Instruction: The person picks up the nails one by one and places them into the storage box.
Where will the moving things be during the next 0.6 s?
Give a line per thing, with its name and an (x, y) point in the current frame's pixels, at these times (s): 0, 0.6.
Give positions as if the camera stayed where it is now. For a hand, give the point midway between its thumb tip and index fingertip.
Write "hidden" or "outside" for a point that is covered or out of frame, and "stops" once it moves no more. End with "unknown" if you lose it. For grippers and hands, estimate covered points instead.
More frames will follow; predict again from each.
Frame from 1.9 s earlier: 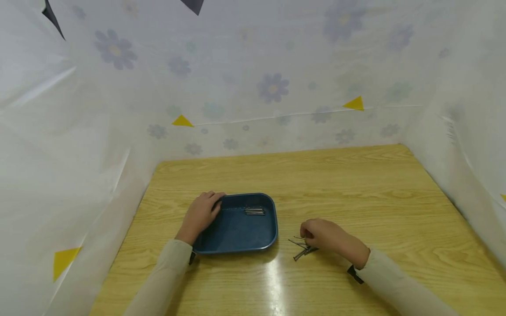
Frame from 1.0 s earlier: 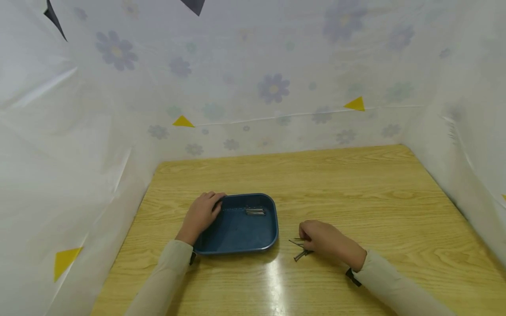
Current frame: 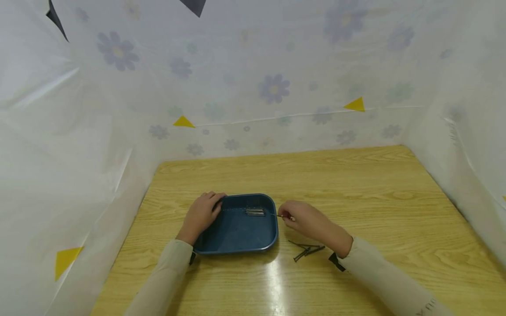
thin metal nail: (279, 216) (255, 210)
right hand: (283, 219) (262, 216)

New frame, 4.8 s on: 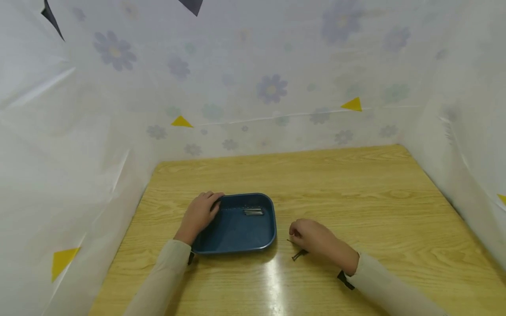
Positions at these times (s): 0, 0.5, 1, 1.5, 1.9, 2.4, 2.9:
thin metal nail: (294, 243) (294, 243) (292, 240) (289, 236) (287, 234) (286, 219) (273, 209)
right hand: (294, 236) (294, 242) (295, 244) (292, 243) (288, 234) (287, 220) (272, 210)

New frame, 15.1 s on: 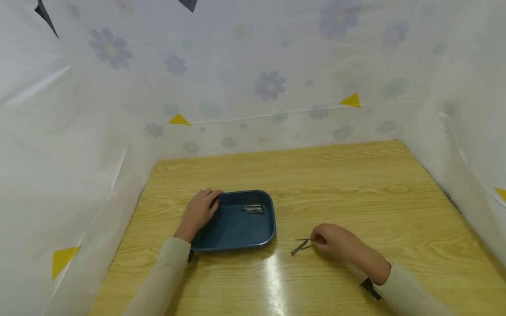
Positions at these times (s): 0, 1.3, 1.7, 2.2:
thin metal nail: (309, 247) (305, 244) (293, 227) (262, 213)
right hand: (315, 244) (311, 245) (296, 229) (269, 216)

